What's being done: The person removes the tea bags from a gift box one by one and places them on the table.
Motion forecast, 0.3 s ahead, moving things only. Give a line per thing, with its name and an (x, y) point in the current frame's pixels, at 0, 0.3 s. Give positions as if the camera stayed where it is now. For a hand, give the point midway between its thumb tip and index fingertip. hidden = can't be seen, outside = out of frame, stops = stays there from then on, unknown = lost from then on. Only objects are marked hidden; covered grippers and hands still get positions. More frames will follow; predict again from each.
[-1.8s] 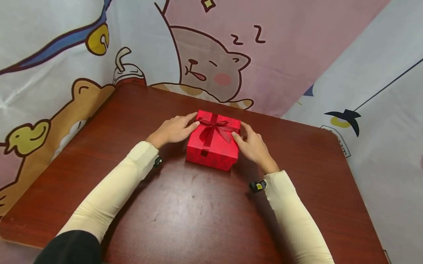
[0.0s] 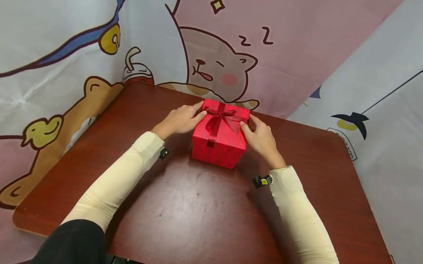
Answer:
red gift box lid with ribbon bow: (221, 124) (213, 118)
left hand: (210, 107) (202, 101)
right hand: (250, 118) (243, 110)

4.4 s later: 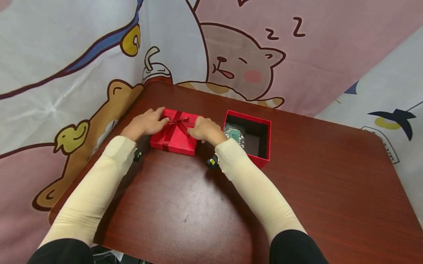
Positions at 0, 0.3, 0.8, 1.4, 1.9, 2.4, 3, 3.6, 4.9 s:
left hand: (170, 114) (173, 111) (180, 111) (199, 111) (218, 113) (232, 117) (235, 122) stops
right hand: (198, 132) (198, 130) (200, 121) (217, 117) (240, 115) (255, 120) (255, 126) (251, 126) (245, 136)

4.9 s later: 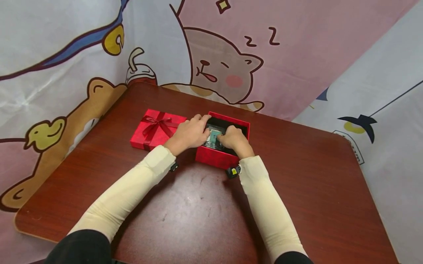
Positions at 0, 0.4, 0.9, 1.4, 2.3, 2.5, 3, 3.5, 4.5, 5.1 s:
black tea bag with teal label: (214, 137) (214, 137) (216, 134) (217, 133) (221, 129) (225, 128) (243, 127) (258, 130) (265, 140) (261, 146)
right hand: (226, 137) (226, 137) (228, 135) (227, 128) (234, 122) (239, 122) (257, 122) (272, 126) (279, 137) (275, 143)

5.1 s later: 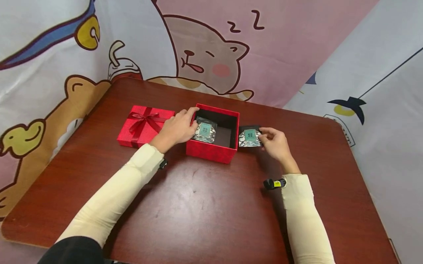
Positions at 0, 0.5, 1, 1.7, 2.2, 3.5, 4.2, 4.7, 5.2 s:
right hand: (265, 133) (263, 136) (264, 139) (265, 140) (267, 131) (244, 118) (231, 116) (224, 117) (220, 118)

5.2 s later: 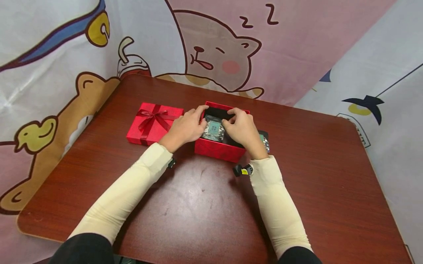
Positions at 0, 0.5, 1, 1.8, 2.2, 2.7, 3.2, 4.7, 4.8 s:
right hand: (230, 116) (226, 118) (224, 120) (223, 123) (223, 124) (223, 123) (222, 122) (226, 120) (227, 119)

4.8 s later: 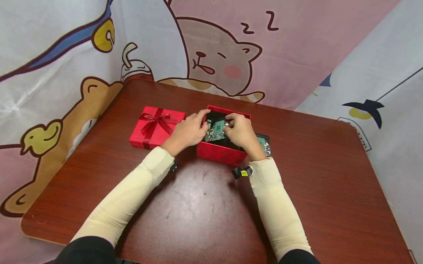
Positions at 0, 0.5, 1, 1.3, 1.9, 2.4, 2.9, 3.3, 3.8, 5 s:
black tea bag with teal label: (218, 129) (223, 127) (230, 126) (234, 126) (245, 127) (253, 129) (261, 129) (266, 132) (275, 136) (284, 143)
right hand: (229, 122) (234, 120) (242, 120) (247, 120) (258, 121) (268, 124) (276, 126) (281, 128) (290, 133) (298, 140)

